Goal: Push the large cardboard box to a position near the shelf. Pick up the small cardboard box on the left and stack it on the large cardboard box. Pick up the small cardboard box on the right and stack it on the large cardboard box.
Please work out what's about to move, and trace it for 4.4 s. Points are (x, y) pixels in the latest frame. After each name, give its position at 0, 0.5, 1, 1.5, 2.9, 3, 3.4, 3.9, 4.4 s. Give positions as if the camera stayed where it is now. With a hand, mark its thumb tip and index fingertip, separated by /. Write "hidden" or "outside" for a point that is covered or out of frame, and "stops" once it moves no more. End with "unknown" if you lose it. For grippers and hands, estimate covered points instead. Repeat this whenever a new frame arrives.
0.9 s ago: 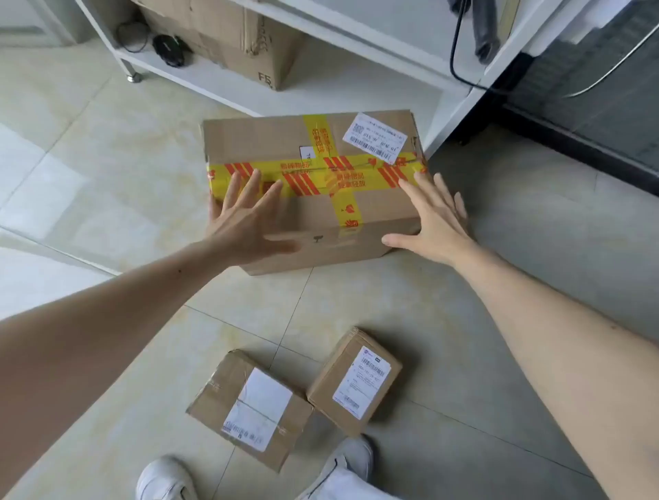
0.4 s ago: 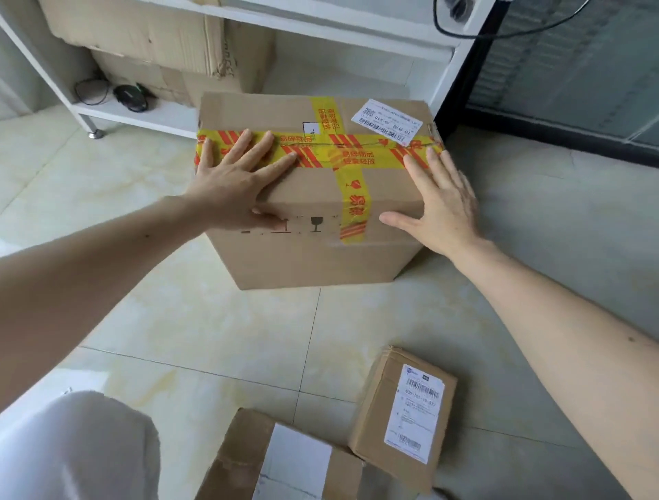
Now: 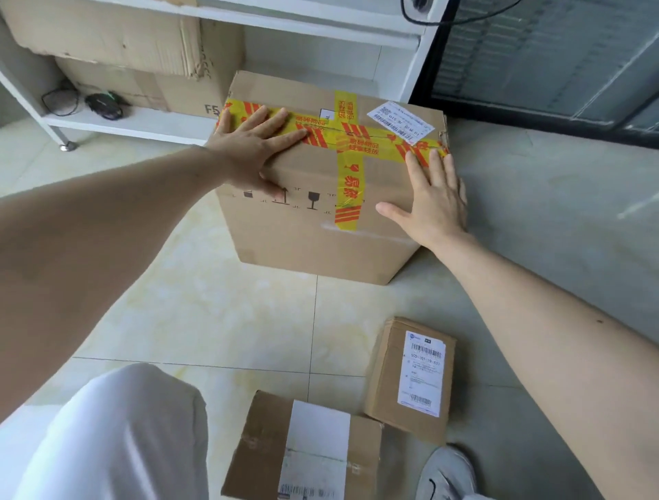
large cardboard box with yellow tape: (329, 180) (334, 198) stops
small cardboard box with clear tape: (306, 452) (306, 452) (301, 454) (248, 288) (288, 94) stops
small cardboard box with blue print: (412, 378) (412, 378) (412, 378) (412, 378) (412, 378) (412, 378) (415, 368) (512, 306) (488, 96)
left hand: (285, 195)/(304, 125) (280, 355)/(228, 336) (258, 416)/(221, 452) (221, 263)/(183, 276) (454, 157)/(452, 99) (453, 233)/(445, 195) (402, 347)/(389, 344) (520, 283)/(482, 260) (506, 105)/(451, 38)
right hand: (379, 204)/(414, 152) (308, 356)/(318, 322) (279, 403)/(301, 393) (254, 228)/(275, 247) (478, 168)/(483, 164) (482, 224)/(488, 224) (441, 334)/(435, 359) (574, 284)/(553, 306) (565, 41)/(547, 83)

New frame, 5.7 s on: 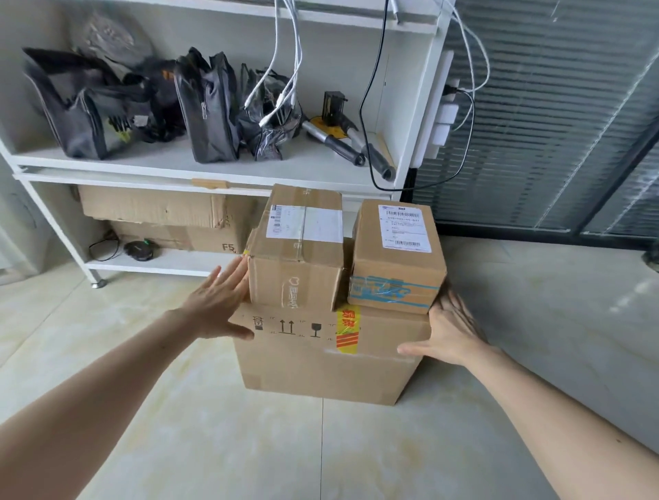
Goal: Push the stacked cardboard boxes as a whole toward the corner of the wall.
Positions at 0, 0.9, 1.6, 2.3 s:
large cardboard box with yellow tape: (329, 340) (416, 352) (512, 303) (516, 227)
left hand: (260, 334)/(254, 260) (334, 346)/(349, 279) (444, 286)/(457, 234) (462, 224)/(467, 183)
right hand: (393, 347)/(427, 275) (486, 379)/(513, 323) (579, 342)/(606, 305) (551, 240)/(567, 206)

